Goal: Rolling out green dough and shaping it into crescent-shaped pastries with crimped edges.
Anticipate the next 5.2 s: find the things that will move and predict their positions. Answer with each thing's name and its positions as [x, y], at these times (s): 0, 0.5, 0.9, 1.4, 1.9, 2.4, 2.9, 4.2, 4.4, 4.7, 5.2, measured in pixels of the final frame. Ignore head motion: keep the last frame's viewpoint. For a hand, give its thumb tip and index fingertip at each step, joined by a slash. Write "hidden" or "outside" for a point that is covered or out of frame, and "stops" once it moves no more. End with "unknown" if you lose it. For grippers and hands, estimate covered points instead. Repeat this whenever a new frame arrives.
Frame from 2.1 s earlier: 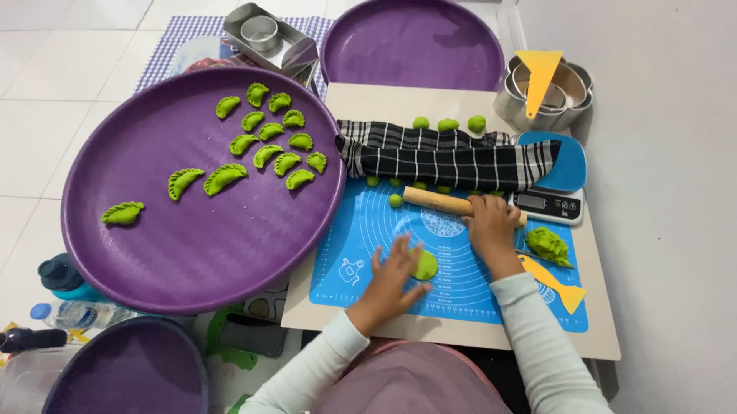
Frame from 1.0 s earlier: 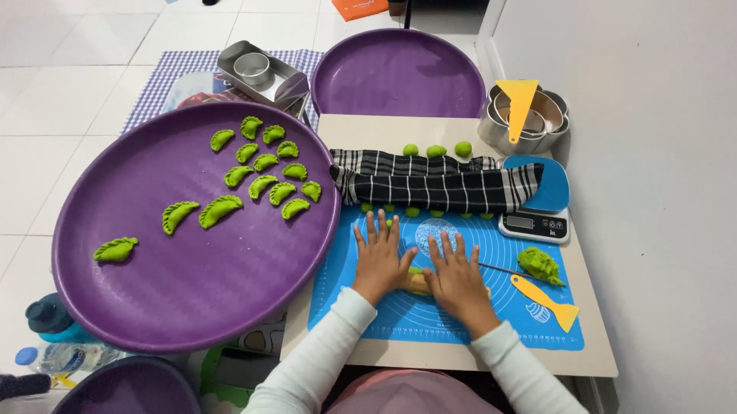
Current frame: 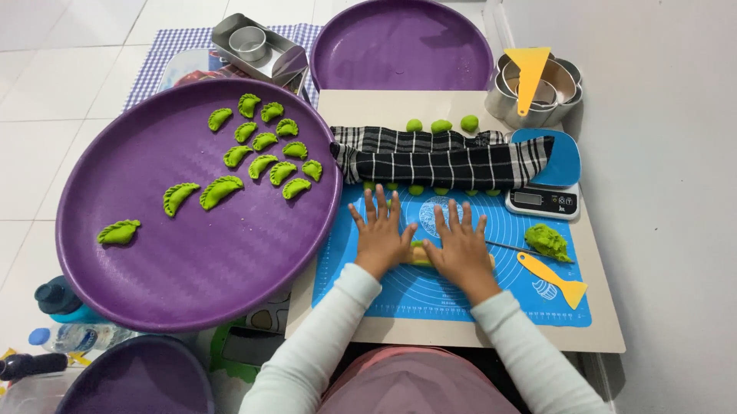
wooden rolling pin: [433, 256] [433, 265] [433, 270] [432, 265] [434, 268] [433, 263] [433, 271] [432, 261] [433, 271] [433, 274] [433, 259]
left hand: [417, 225]/[395, 195] [416, 247]/[393, 214] [419, 257]/[395, 224] [421, 251]/[394, 213] [423, 253]/[398, 214] [423, 243]/[397, 204] [423, 257]/[398, 218] [425, 238]/[400, 200] [422, 264]/[400, 223] [422, 270]/[400, 228] [429, 236]/[401, 196]
right hand: [422, 241]/[436, 209] [421, 260]/[435, 224] [422, 268]/[436, 233] [420, 261]/[435, 226] [429, 261]/[439, 228] [429, 250]/[439, 220] [428, 264]/[442, 233] [435, 241]/[439, 217] [433, 265]/[439, 236] [436, 272]/[441, 242] [436, 236]/[441, 211]

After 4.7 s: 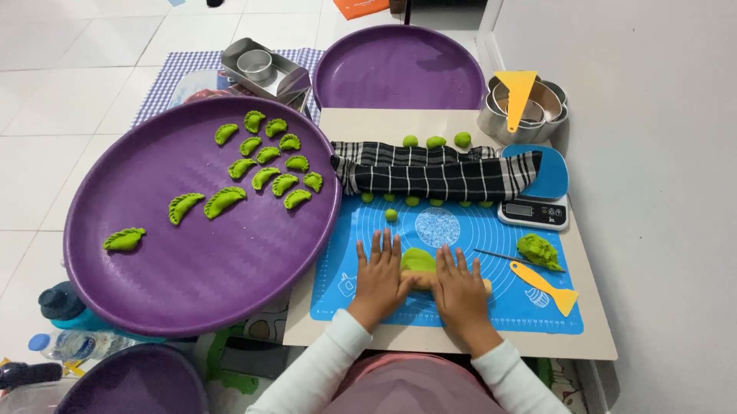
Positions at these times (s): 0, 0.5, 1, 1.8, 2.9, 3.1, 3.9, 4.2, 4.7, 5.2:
wooden rolling pin: [430, 282] [429, 267] [429, 281] [430, 275] [429, 263] [429, 264] [429, 265] [428, 269] [428, 273] [426, 284]
left hand: [419, 278]/[398, 236] [426, 245]/[399, 206] [419, 276]/[397, 235] [422, 259]/[399, 221] [423, 248]/[396, 209] [424, 246]/[394, 209] [426, 254]/[400, 215] [425, 259]/[399, 220] [423, 268]/[398, 227] [421, 293]/[397, 249]
right hand: [432, 280]/[437, 251] [432, 245]/[437, 221] [431, 280]/[439, 250] [429, 267]/[437, 243] [429, 246]/[438, 219] [430, 245]/[439, 217] [431, 248]/[440, 224] [431, 252]/[440, 229] [434, 260]/[441, 238] [437, 285]/[445, 253]

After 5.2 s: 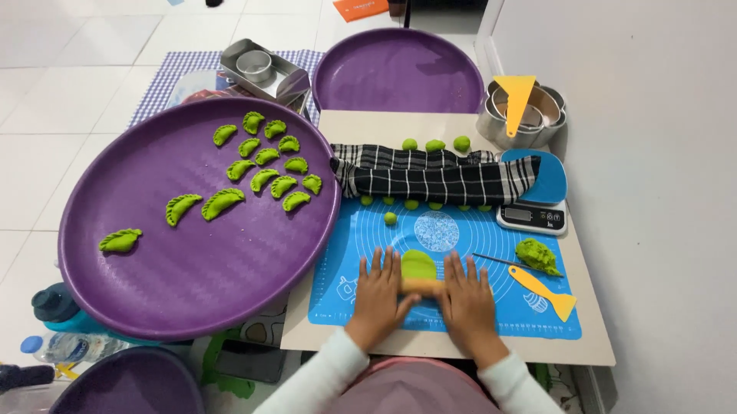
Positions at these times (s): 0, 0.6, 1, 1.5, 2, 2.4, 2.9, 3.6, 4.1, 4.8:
wooden rolling pin: [426, 287] [429, 261] [426, 288] [469, 232] [447, 225] [447, 227] [443, 224] stops
flat green dough disc: [418, 273] [418, 273] [418, 273] [418, 273] [419, 275] [420, 278] [433, 282] [416, 278] stops
left hand: [421, 297]/[397, 253] [423, 241]/[395, 204] [424, 307]/[399, 256] [403, 284]/[379, 245] [415, 268]/[414, 247] [418, 266]/[417, 263] [433, 275]/[434, 272] [402, 272]/[400, 267] [402, 284]/[402, 276] [419, 307]/[410, 277]
right hand: [437, 289]/[445, 257] [431, 235]/[448, 206] [434, 293]/[441, 262] [491, 251]/[498, 231] [466, 236]/[465, 215] [467, 237]/[463, 216] [461, 231]/[456, 211] [427, 280]/[427, 263] [529, 280]/[532, 271] [531, 286]/[537, 281]

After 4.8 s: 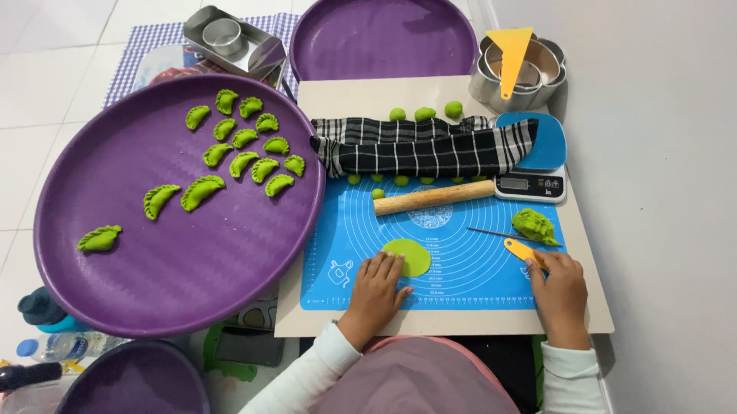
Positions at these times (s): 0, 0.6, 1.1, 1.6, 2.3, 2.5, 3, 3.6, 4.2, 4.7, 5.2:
small green dough piece: hidden hidden hidden hidden hidden [474, 265] [440, 258] [420, 253] [414, 251] [402, 248] [411, 252]
left hand: [413, 287]/[402, 257] [411, 292]/[394, 252] [407, 291]/[393, 256] [405, 290]/[393, 258] [397, 279]/[397, 262] [407, 275]/[410, 262] [401, 273]/[406, 260] [417, 261]/[416, 242] [421, 256]/[419, 235] [402, 242]/[408, 237] [410, 254]/[421, 243]
right hand: [529, 258]/[535, 253] [540, 244]/[554, 236] [545, 239]/[551, 228] [550, 238]/[550, 233] [547, 254]/[537, 242] [476, 260]/[466, 258] [440, 244]/[426, 251] [420, 238]/[414, 234] [419, 238]/[420, 236] [403, 253]/[404, 241] [415, 249]/[400, 235]

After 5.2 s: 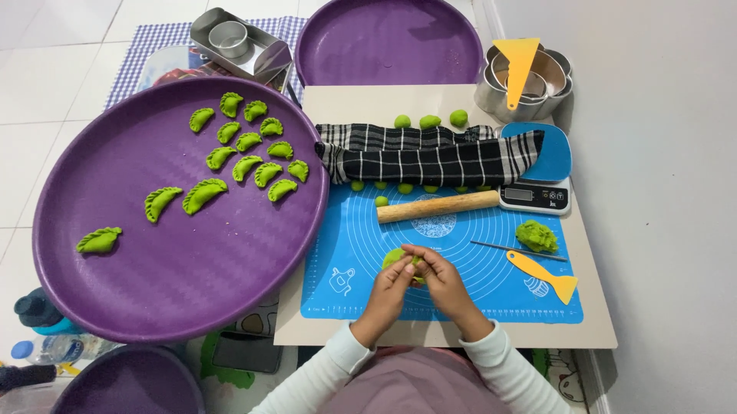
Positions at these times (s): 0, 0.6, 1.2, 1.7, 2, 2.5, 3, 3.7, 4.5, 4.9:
small green dough piece: [415, 262] [415, 267] [414, 269] [418, 269] [406, 273] [411, 272] [406, 271] [386, 265] [395, 271] [394, 270]
left hand: [413, 264]/[424, 253] [421, 274]/[421, 271] [409, 263]/[420, 280] [423, 267]/[431, 272] [415, 272]/[421, 276] [406, 270]/[422, 269] [411, 268]/[418, 280] [397, 266]/[398, 267] [392, 265]/[403, 276] [401, 269]/[406, 278]
right hand: [418, 259]/[403, 244] [418, 260]/[407, 252] [410, 269]/[400, 257] [425, 266]/[404, 259] [409, 269]/[389, 258] [416, 266]/[400, 262] [428, 272]/[394, 250] [502, 250]/[509, 232] [538, 246]/[548, 236] [547, 242]/[546, 238]

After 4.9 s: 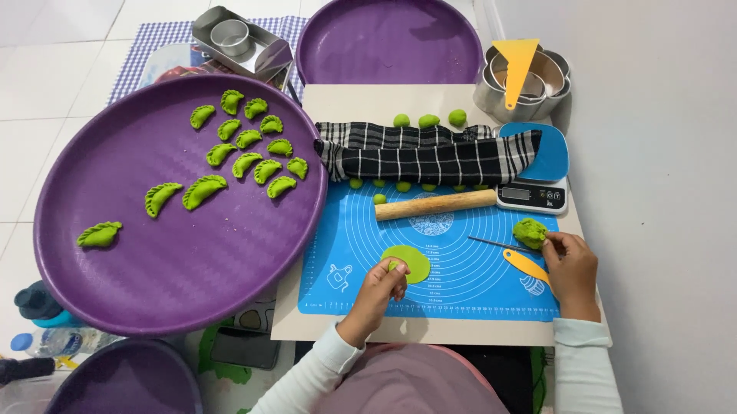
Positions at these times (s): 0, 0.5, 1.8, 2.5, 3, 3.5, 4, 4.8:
small green dough piece: [395, 266] [391, 266] [416, 269] [413, 272] [417, 272] [408, 268] [420, 271] [411, 274]
left hand: [402, 265]/[406, 274] [397, 264]/[411, 267] [414, 266]/[429, 262] [417, 268]/[431, 272] [415, 274]/[431, 272] [412, 268]/[421, 271] [423, 272]/[431, 271] [419, 274]/[427, 279]
right hand: [547, 241]/[547, 237] [563, 242]/[555, 233] [421, 275]/[422, 267] [408, 290]/[414, 255] [415, 271]/[404, 264] [408, 279]/[401, 255] [421, 272]/[410, 265] [414, 275]/[399, 259]

